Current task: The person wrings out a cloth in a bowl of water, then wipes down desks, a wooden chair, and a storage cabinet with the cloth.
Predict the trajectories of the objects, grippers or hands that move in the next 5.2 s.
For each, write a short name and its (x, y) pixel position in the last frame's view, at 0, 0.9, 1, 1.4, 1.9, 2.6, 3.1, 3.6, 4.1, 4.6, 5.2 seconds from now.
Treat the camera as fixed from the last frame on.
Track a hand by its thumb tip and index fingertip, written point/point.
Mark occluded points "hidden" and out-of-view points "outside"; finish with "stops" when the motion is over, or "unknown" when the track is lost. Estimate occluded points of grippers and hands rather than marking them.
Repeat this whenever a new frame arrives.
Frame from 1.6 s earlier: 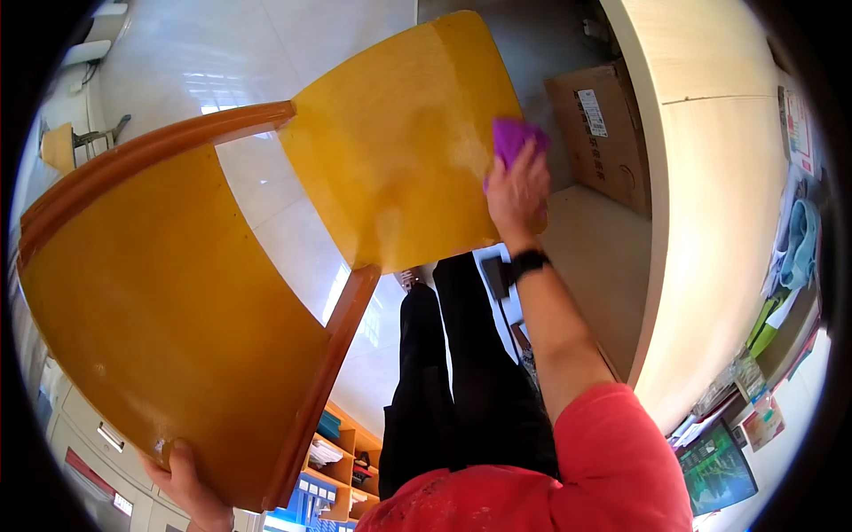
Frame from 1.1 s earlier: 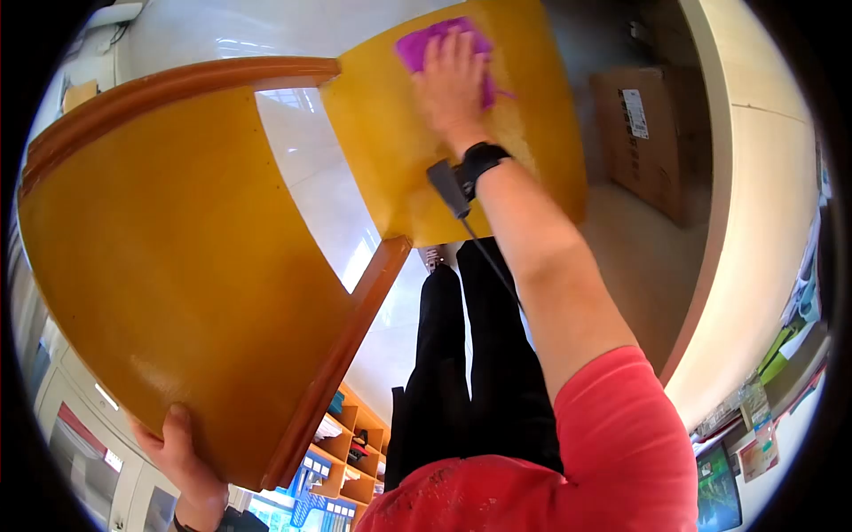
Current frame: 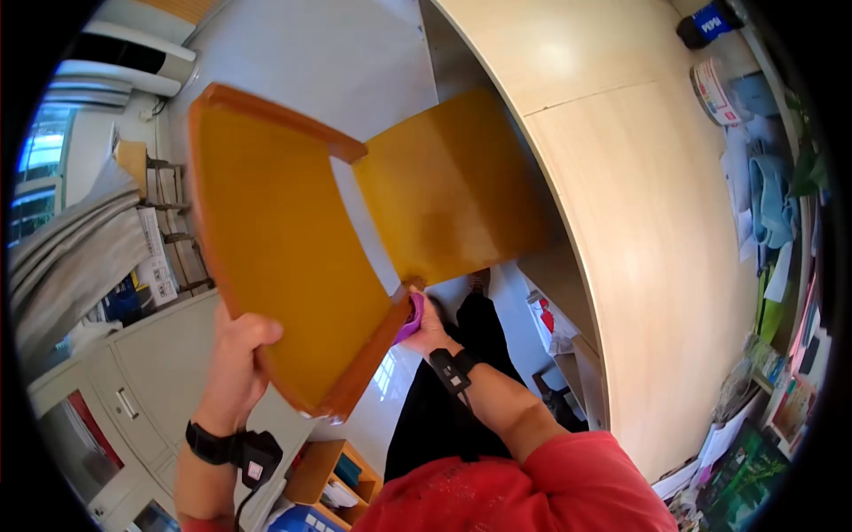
purple cloth: (411, 317) (421, 322) (395, 324) (416, 309) (326, 81) (340, 65) (462, 224) (413, 134) (477, 249) (476, 270) (449, 187)
wooden chair with yellow seat: (346, 239) (405, 209) (405, 209) (405, 209) (410, 196) (402, 171) (388, 166) (396, 183) (388, 219) (371, 271) (407, 208)
left hand: (275, 327)/(273, 276) (387, 300)/(389, 276) (385, 313)/(395, 294) (370, 316)/(395, 265) (312, 87)/(324, 72) (315, 67)/(335, 50) (460, 209)/(440, 191) (414, 133)/(416, 139) (488, 256)/(487, 247) (490, 284)/(479, 260) (450, 192)/(454, 195)
right hand: (412, 284)/(392, 288) (430, 295)/(406, 303) (396, 306)/(377, 314) (380, 390)/(398, 299) (399, 313)/(427, 225) (447, 317)/(416, 226) (453, 322)/(429, 228) (455, 321)/(440, 227) (447, 317)/(433, 229) (394, 324)/(415, 243) (424, 330)/(465, 233)

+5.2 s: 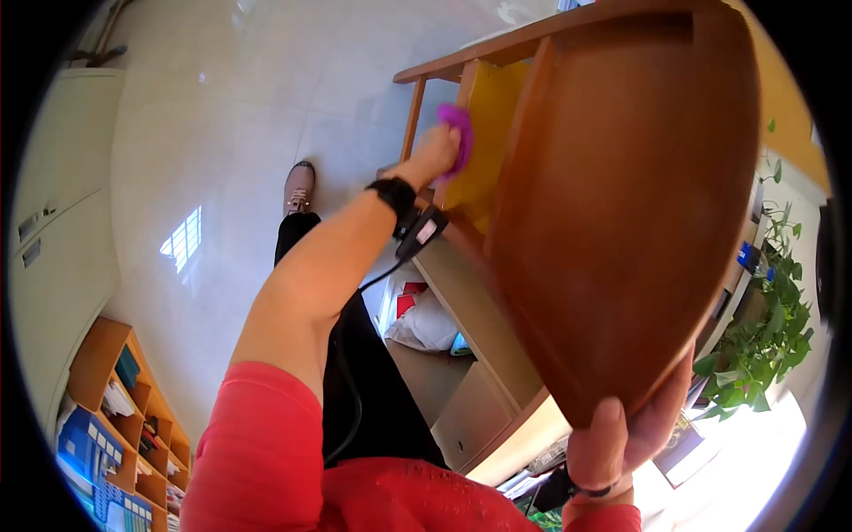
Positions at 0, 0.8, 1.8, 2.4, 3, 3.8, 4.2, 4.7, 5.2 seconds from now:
purple cloth: (455, 136) (538, 39) (176, 243) (160, 427) hidden hidden hidden hidden hidden
wooden chair with yellow seat: (586, 193) (598, 140) (567, 147) (567, 322) (241, 312) stops
left hand: (455, 141)/(451, 146) (505, 74)/(519, 33) (178, 234)/(180, 232) (148, 425)/(145, 416) unknown
right hand: (616, 414)/(679, 320) (611, 410)/(639, 351) (611, 345)/(659, 291) (656, 522)/(744, 488) unknown

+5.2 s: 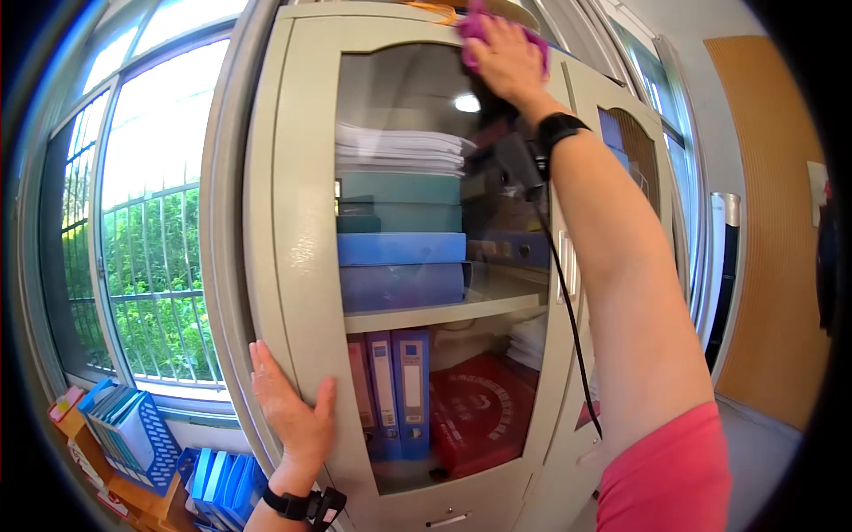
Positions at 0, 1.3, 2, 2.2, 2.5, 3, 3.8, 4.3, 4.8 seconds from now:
purple cloth: (503, 44) (558, 320) (545, 442) (578, 364) (564, 429) (488, 456) (484, 477) (401, 449) (382, 484)
left hand: (320, 382)/(257, 346) (357, 390)/(334, 352) (365, 390)/(352, 357) (369, 391)/(356, 359) (368, 389)/(355, 357) (370, 393)/(356, 361) (355, 387)/(332, 355) (324, 410)/(303, 373) (332, 483)/(286, 459)
right hand: (468, 42)/(484, 16) (529, 334)/(555, 300) (525, 442)/(549, 419) (556, 375)/(589, 356) (550, 423)/(578, 409) (473, 469)/(480, 441) (490, 489)/(480, 477) (415, 457)/(400, 436) (320, 210)/(311, 169)

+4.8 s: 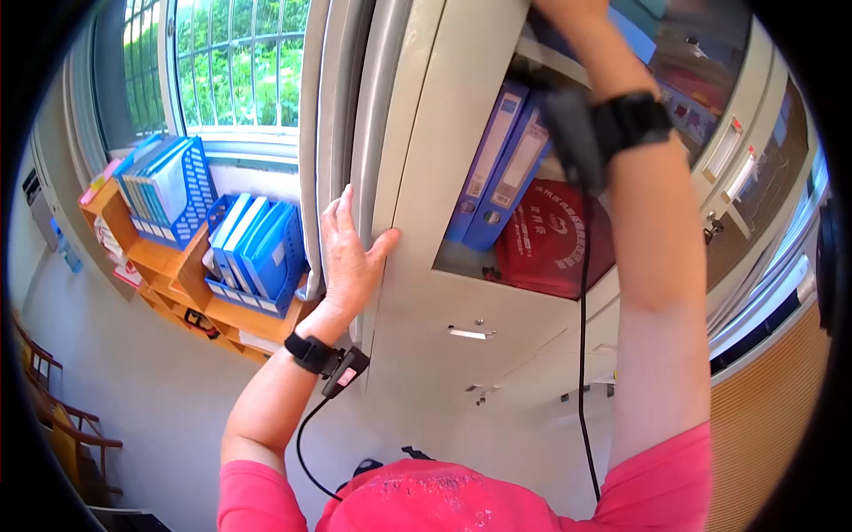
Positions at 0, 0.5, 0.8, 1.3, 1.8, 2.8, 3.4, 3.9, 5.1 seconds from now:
purple cloth: (442, 255) (403, 286) (440, 126) (475, 300) (470, 299) (687, 256) (667, 316) (664, 324) (782, 193)
left hand: (386, 234)/(345, 188) (208, 361)/(187, 340) (189, 455)/(172, 446) (176, 439)/(157, 424) (234, 339)/(226, 316) (271, 293)/(255, 264) (608, 289)/(639, 270) (610, 303)/(639, 279) (602, 308)/(622, 281)
right hand: outside (402, 293)/(372, 283) (431, 89)/(440, 38) (477, 317)/(447, 306) (474, 323)/(452, 301) (677, 251)/(696, 251) (660, 314)/(669, 315) (662, 318)/(665, 324) (780, 201)/(791, 189)

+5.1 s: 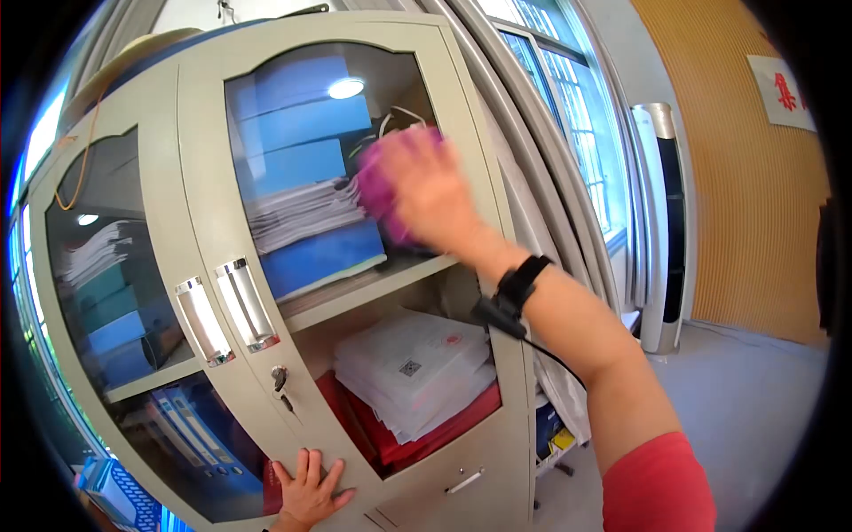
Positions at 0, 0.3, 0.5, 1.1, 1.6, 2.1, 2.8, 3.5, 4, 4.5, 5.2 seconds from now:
purple cloth: (393, 180) (475, 120) (463, 85) (294, 38) (202, 110) (250, 244) (455, 232) (490, 251) (509, 262) (525, 287) (521, 293)
left hand: (348, 493)/(335, 465) (354, 477)/(345, 451) (359, 467)/(351, 441) (354, 469)/(346, 442) (356, 464)/(349, 437) (368, 485)/(354, 460) (369, 481)/(350, 457) unknown
right hand: (407, 188)/(394, 155) (469, 120)/(479, 109) (448, 82)/(465, 80) (265, 46)/(280, 24) (172, 113)/(191, 67) (264, 266)/(252, 251) (441, 249)/(455, 221) unknown

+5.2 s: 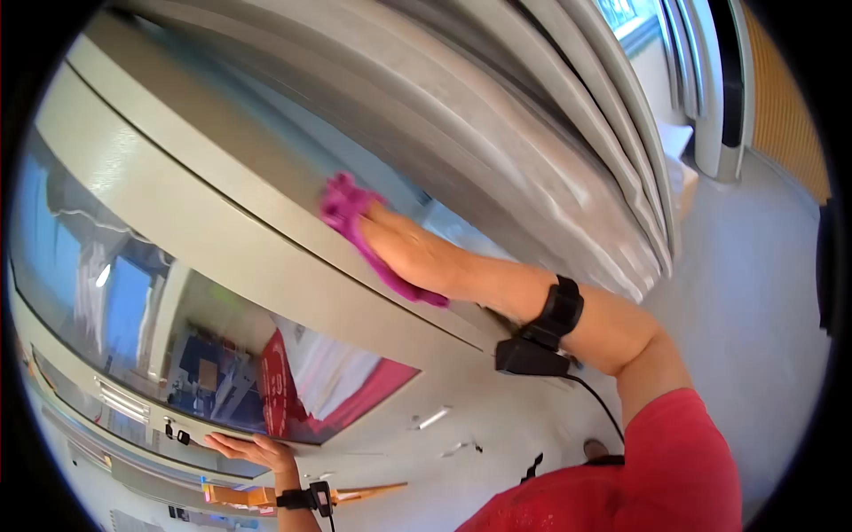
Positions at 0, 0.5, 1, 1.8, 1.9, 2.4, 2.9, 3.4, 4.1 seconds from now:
purple cloth: (362, 229) (383, 219) (326, 269) (435, 377) (411, 419) (412, 432) (398, 459) (343, 478) (347, 484)
left hand: (255, 434)/(210, 435) (252, 434)/(210, 434) (256, 429)/(212, 433) (250, 424)/(215, 428) (244, 417)/(204, 416) outside outside outside (675, 516)/(679, 511)
right hand: (356, 217)/(337, 215) (345, 193)/(340, 212) (286, 203)/(278, 149) (440, 393)/(412, 389) (420, 431)/(390, 433) (424, 436)/(397, 439) (406, 460)/(392, 467) (350, 481)/(340, 485) (355, 485)/(348, 491)

